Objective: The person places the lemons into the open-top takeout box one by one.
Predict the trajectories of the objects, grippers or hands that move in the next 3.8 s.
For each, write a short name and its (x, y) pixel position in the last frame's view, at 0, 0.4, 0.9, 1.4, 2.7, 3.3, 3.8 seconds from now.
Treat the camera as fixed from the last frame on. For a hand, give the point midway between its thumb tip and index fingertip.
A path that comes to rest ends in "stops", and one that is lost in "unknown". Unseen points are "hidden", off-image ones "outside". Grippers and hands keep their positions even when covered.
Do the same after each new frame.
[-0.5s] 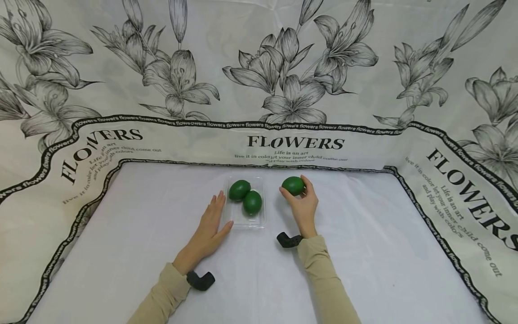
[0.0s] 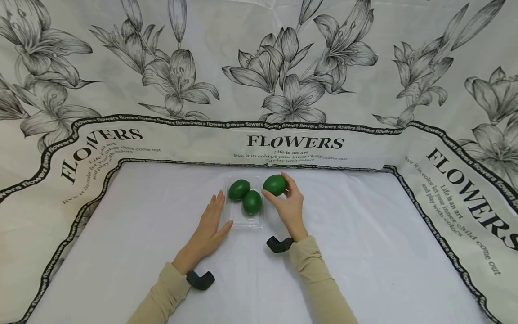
green lemon: (274, 185) (258, 191) (243, 205) (241, 208) (236, 212) stops
right hand: (280, 181) (263, 188) (246, 203) (244, 208) stops

